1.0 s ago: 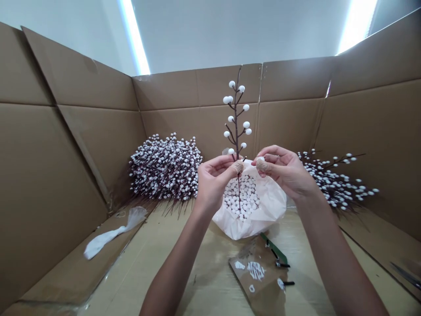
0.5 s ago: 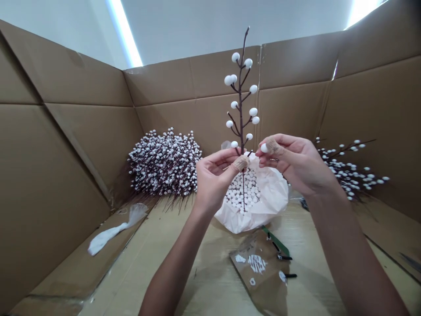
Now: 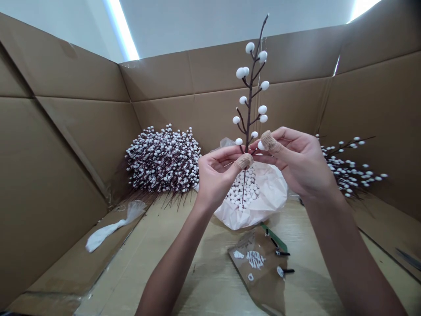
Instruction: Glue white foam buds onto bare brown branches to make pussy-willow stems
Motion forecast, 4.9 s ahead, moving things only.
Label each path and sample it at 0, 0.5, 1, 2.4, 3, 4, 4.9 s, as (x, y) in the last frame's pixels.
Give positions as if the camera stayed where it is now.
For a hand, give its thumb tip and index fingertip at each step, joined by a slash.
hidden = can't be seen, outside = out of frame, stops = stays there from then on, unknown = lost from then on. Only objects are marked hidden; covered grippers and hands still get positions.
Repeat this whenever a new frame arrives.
brown branch with white buds: (249, 118) (250, 121) (247, 120) (237, 125) (223, 130) (202, 139) (215, 140)
white foam bud: (261, 146) (257, 148) (254, 148) (247, 145) (230, 140) hidden hidden
left hand: (253, 160)/(247, 152) (254, 160)/(247, 152) (254, 157)/(245, 150) (246, 153)/(238, 147) (231, 151)/(230, 144) (211, 145)/(201, 140) (224, 155)/(217, 146)
right hand: (265, 138)/(263, 146) (259, 143)/(258, 147) (255, 144)/(256, 147) (263, 138)/(248, 144) (231, 182)/(233, 174) (214, 192)/(216, 195) (233, 193)/(229, 192)

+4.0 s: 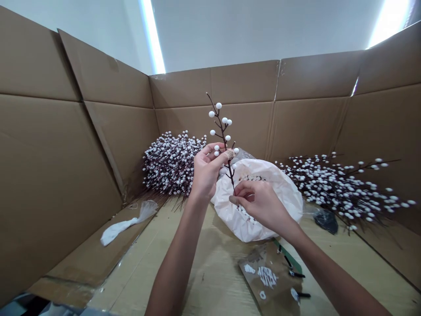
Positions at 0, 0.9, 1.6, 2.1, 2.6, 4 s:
brown branch with white buds: (226, 147) (240, 149) (248, 157) (258, 156) stops
white foam bud: hidden hidden (260, 169) (277, 160) (277, 161) (270, 165)
left hand: (235, 153)/(225, 148) (249, 163)/(242, 154) (255, 170)/(252, 160) (267, 172)/(261, 162) (270, 174)/(264, 165) (268, 174)/(261, 164)
right hand: (231, 199)/(233, 201) (245, 202)/(241, 201) (264, 166)/(262, 165) (280, 157)/(278, 161) (281, 157)/(281, 163) (270, 163)/(272, 164)

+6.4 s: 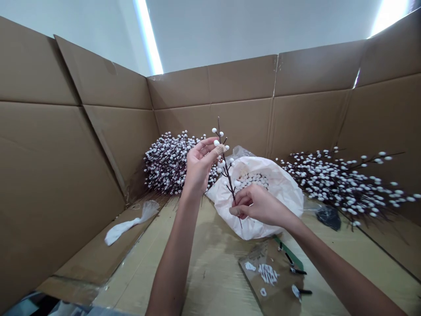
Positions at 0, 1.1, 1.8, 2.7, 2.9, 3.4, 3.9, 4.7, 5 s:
brown branch with white buds: (227, 171) (227, 178) (235, 182) (252, 186) (250, 187) (248, 185) (249, 186) (242, 196) (244, 190)
white foam bud: hidden hidden (249, 179) (275, 159) (274, 160) (269, 163) (268, 163) hidden hidden
left hand: (225, 149)/(220, 141) (234, 153)/(229, 143) (248, 161)/(243, 148) (270, 169)/(254, 157) (269, 170)/(252, 158) (268, 169)/(247, 159) (269, 173)/(251, 157) (253, 164)/(243, 151) (249, 162)/(236, 149)
right hand: (232, 212)/(239, 216) (248, 196)/(246, 196) (253, 181)/(248, 178) (280, 159)/(277, 158) (277, 161)/(275, 159) (270, 163)/(268, 161) (268, 164)/(267, 161) (251, 182)/(251, 174) (260, 170)/(255, 170)

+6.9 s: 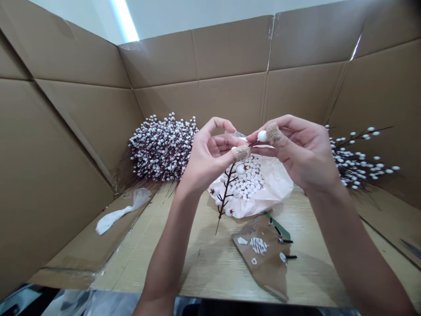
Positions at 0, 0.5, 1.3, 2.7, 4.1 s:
brown branch with white buds: (228, 180) (225, 178) (220, 181) (190, 166) (165, 147)
white foam bud: (262, 135) (255, 140) (250, 143) (166, 110) hidden
left hand: (254, 151)/(234, 136) (253, 152)/(226, 136) (247, 154)/(225, 135) (170, 125)/(164, 125) (98, 138)/(98, 139)
right hand: (268, 132)/(263, 136) (258, 136)/(255, 137) (252, 141)/(249, 141) (209, 215)/(214, 212) (171, 146)/(174, 148)

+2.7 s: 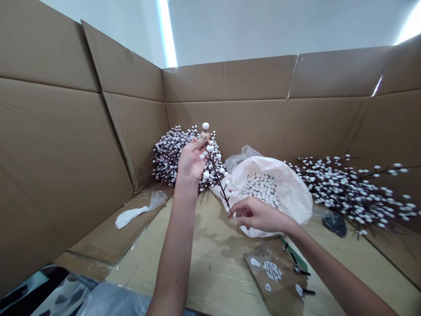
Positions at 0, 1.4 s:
brown branch with white buds: (217, 176) (187, 154)
left hand: (204, 138)/(201, 138) (148, 142)/(148, 143)
right hand: (229, 224)/(232, 223) (193, 154)/(194, 156)

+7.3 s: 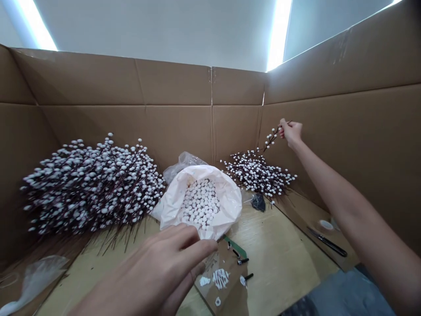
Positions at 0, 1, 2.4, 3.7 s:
brown branch with white buds: (271, 139) (231, 182) (196, 206) (194, 202)
right hand: (282, 119)/(280, 127) (250, 134)/(241, 138) (254, 195)/(252, 197) (247, 202)/(250, 202)

